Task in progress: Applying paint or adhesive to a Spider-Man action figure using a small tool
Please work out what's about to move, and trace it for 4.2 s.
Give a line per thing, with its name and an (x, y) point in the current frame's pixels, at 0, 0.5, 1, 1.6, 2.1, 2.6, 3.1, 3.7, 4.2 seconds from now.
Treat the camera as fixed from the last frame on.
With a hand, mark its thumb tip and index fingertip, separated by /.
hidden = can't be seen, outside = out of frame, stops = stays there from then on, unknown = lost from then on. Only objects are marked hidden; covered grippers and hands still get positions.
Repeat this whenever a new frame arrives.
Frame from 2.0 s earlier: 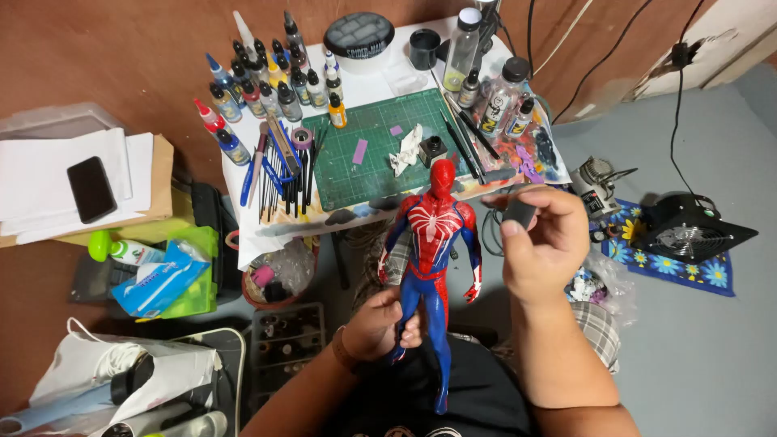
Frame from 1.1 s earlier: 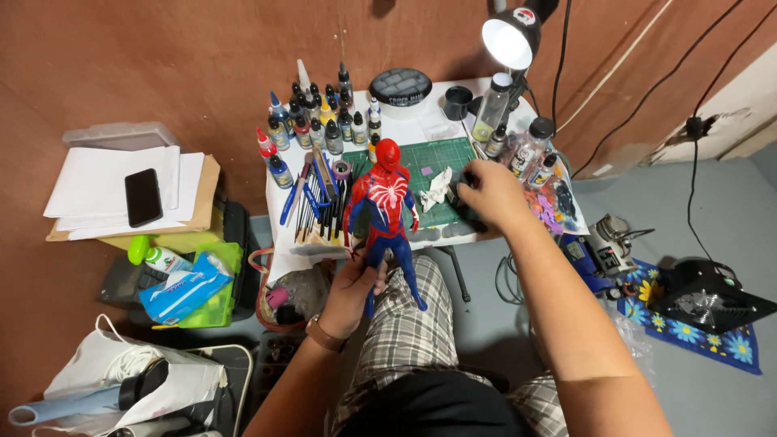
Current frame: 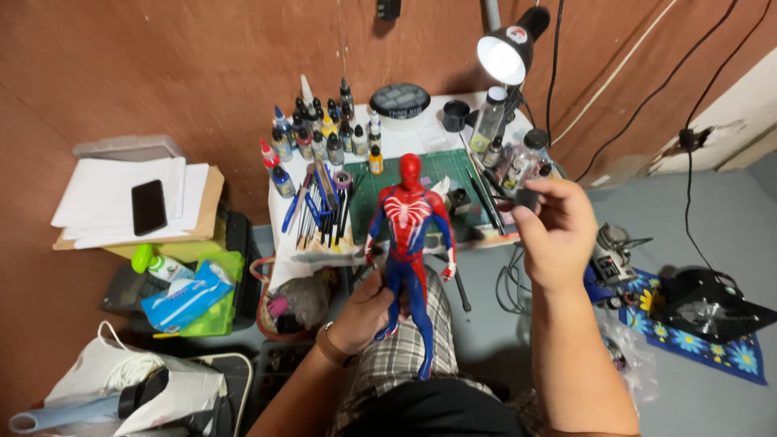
Spider-Man action figure: (406, 252) (453, 306) (459, 312) (464, 320) stops
black bottle cap with brush applicator: (526, 199) (535, 261) (525, 265) (518, 270) stops
left hand: (392, 285)/(403, 274) (427, 335)/(448, 318) (431, 338)/(448, 315) (432, 342)/(450, 315) stops
right hand: (517, 205)/(534, 185) (525, 270)/(547, 250) (513, 269)/(537, 253) (504, 273)/(529, 259) (501, 275)/(527, 260) stops

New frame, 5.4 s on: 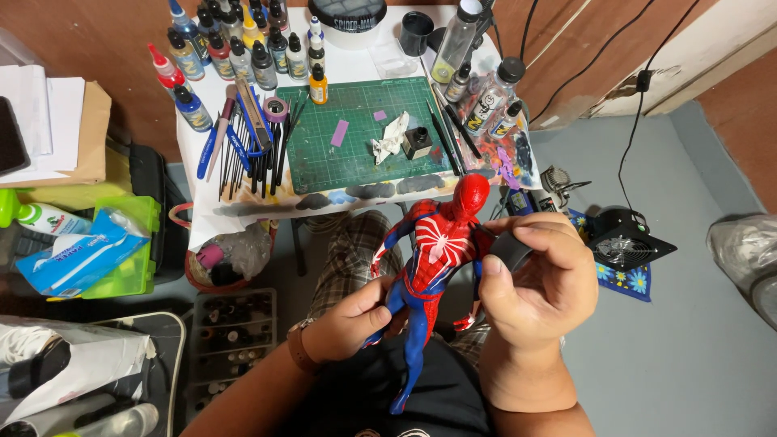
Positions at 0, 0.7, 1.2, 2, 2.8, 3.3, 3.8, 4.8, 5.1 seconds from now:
Spider-Man action figure: (426, 285) (425, 284) (424, 283) (424, 284) (424, 284) (424, 283) (416, 274) (437, 275) (444, 285)
black bottle cap with brush applicator: (509, 250) (508, 254) (507, 252) (505, 251) (506, 255) (507, 256) (509, 252) (582, 282) (572, 296)
left hand: (393, 312)/(413, 283) (393, 306)/(411, 288) (393, 307)/(412, 284) (393, 307)/(411, 285) (392, 308)/(409, 280) (392, 307)/(411, 286) (384, 305)/(404, 278) (399, 312)/(414, 308) (402, 319)/(422, 311)
right hand: (491, 254)/(523, 237) (491, 262)/(523, 242) (489, 257)/(519, 238) (487, 255)/(519, 238) (488, 262)/(520, 242) (491, 262)/(521, 243) (492, 258)/(526, 237) (576, 309)/(616, 270) (568, 315)/(599, 291)

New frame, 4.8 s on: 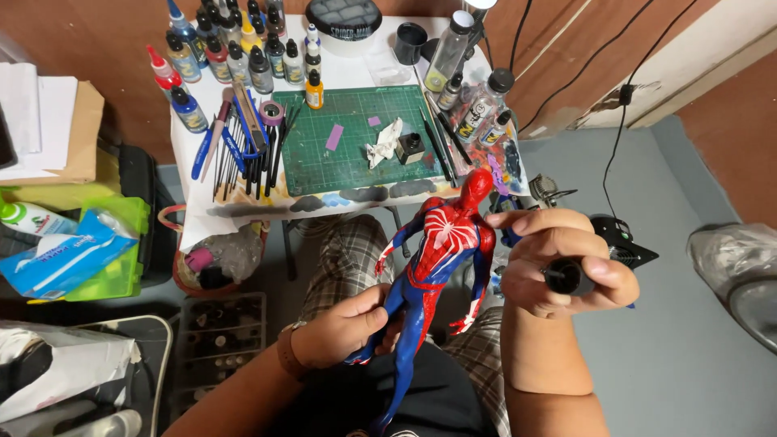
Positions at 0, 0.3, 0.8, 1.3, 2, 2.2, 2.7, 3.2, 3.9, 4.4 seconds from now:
Spider-Man action figure: (427, 277) (434, 286) (433, 289) (433, 291) (424, 278) (418, 276) (311, 215) (312, 210) (396, 245) (404, 245)
black bottle cap with brush applicator: (563, 277) (555, 291) (544, 289) (542, 287) (660, 286) (614, 264) (561, 305) (378, 143) (552, 215) (535, 201)
crumpled white tissue: (384, 143) (384, 143) (384, 143) (384, 143) (384, 143) (384, 143) (384, 143) (385, 136) (493, 185) (488, 193)
left hand: (390, 312)/(404, 309) (393, 319)/(413, 311) (393, 319)/(410, 312) (395, 320)/(408, 318) (390, 310)/(407, 300) (385, 307)/(403, 294) (299, 258)/(312, 252) (297, 252)/(309, 231) (364, 287)/(372, 284) (375, 284)/(377, 243)
right hand: (557, 302)/(594, 265) (550, 309)/(579, 286) (539, 294)/(566, 283) (539, 290)/(565, 278) (656, 308)/(671, 270) (625, 279)/(626, 257) (560, 302)/(570, 296) (373, 145)/(383, 136) (552, 227)/(559, 210) (538, 213)/(541, 194)

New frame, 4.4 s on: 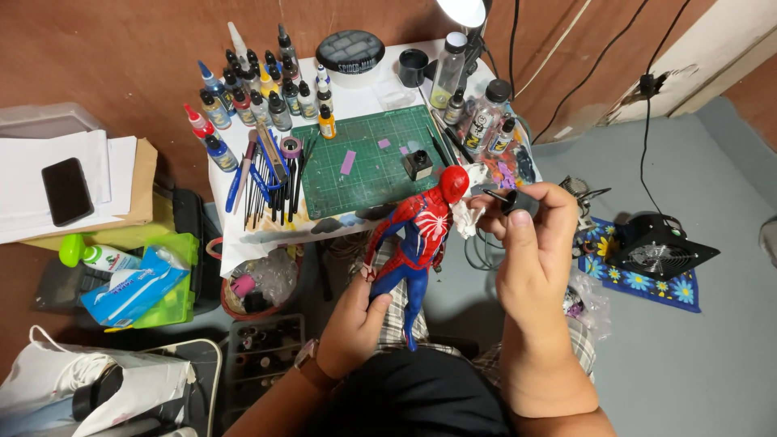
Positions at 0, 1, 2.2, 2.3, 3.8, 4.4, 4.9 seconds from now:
Spider-Man action figure: (412, 256) (414, 249) (394, 242) (398, 248) (426, 296) (432, 300) (434, 305)
black bottle cap with brush applicator: (518, 203) (520, 195) (559, 203) (572, 206) (528, 266) (530, 283) (537, 292)
crumpled white tissue: (470, 200) (480, 201) (508, 197) (518, 198) (465, 248) (484, 251) (492, 257)
left hand: (386, 296)/(386, 257) (387, 294)/(379, 270) (374, 285)/(386, 276) (379, 290)/(392, 279) (390, 325)/(402, 324) (389, 329)/(403, 330) (392, 330)/(409, 329)
right hand: (521, 214)/(525, 196) (534, 199)/(518, 190) (581, 212)/(563, 198) (593, 218)/(577, 200) (538, 281)/(523, 253) (535, 300)/(531, 275) (544, 308)/(540, 283)

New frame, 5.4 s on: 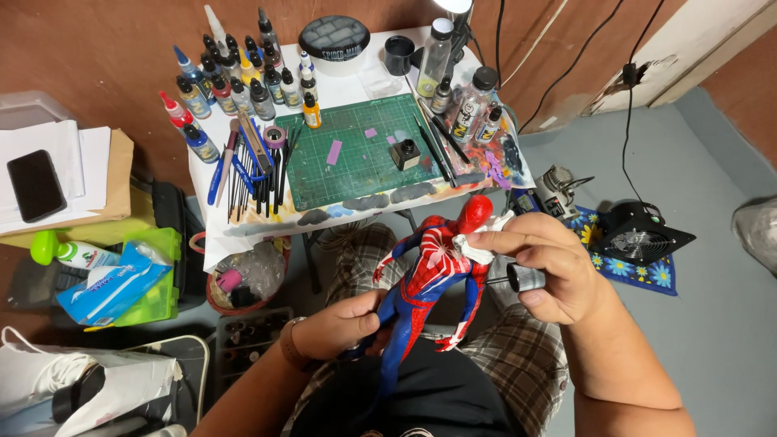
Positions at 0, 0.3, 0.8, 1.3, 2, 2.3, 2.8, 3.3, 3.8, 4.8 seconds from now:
Spider-Man action figure: (420, 295) (417, 292) (413, 282) (369, 259) (320, 230) (339, 245) (379, 268) (387, 274) stops
black bottle cap with brush applicator: (526, 277) (536, 270) (548, 261) (524, 191) (372, 142) (453, 147) (469, 231) (457, 233) (446, 234) (444, 234)
crumpled white tissue: (480, 243) (488, 236) (487, 230) (467, 180) (351, 150) (337, 158) stops
left hand: (379, 321)/(398, 317) (377, 318)/(399, 310) (380, 312)/(400, 303) (344, 300)/(364, 282) (310, 270)/(315, 249) (322, 279)/(330, 251) (352, 300)/(370, 269) stops
right hand: (527, 293)/(528, 271) (538, 286)/(534, 258) (553, 278)/(548, 249) (542, 205)/(529, 183) (364, 139)/(372, 134) (452, 150)/(462, 134) (458, 249)/(479, 217) (445, 246)/(470, 220) (430, 240)/(457, 220) (425, 238)/(452, 221)

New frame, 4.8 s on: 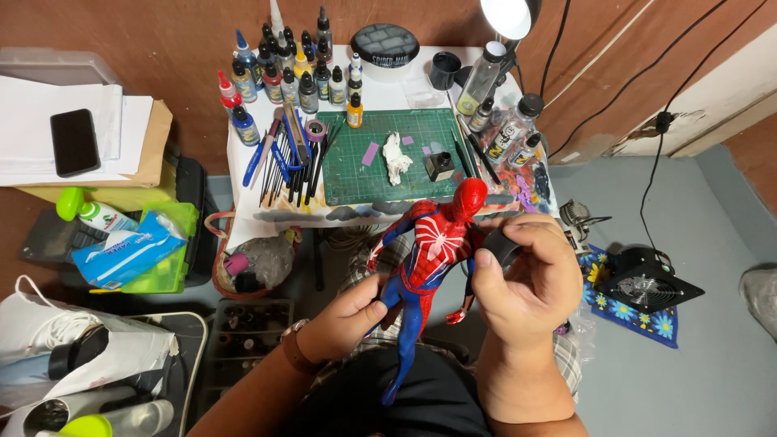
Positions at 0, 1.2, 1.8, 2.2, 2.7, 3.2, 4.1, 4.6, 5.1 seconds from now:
black bottle cap with brush applicator: (500, 248) (501, 249) (500, 250) (498, 251) (498, 251) (495, 252) (494, 254) (561, 273) (552, 293)
right hand: (481, 249)/(510, 236) (486, 251)/(513, 240) (481, 251)/(507, 239) (479, 251)/(507, 239) (481, 252)/(507, 241) (477, 253)/(504, 241) (476, 253)/(503, 242) (556, 295)/(586, 267) (547, 317)/(582, 286)

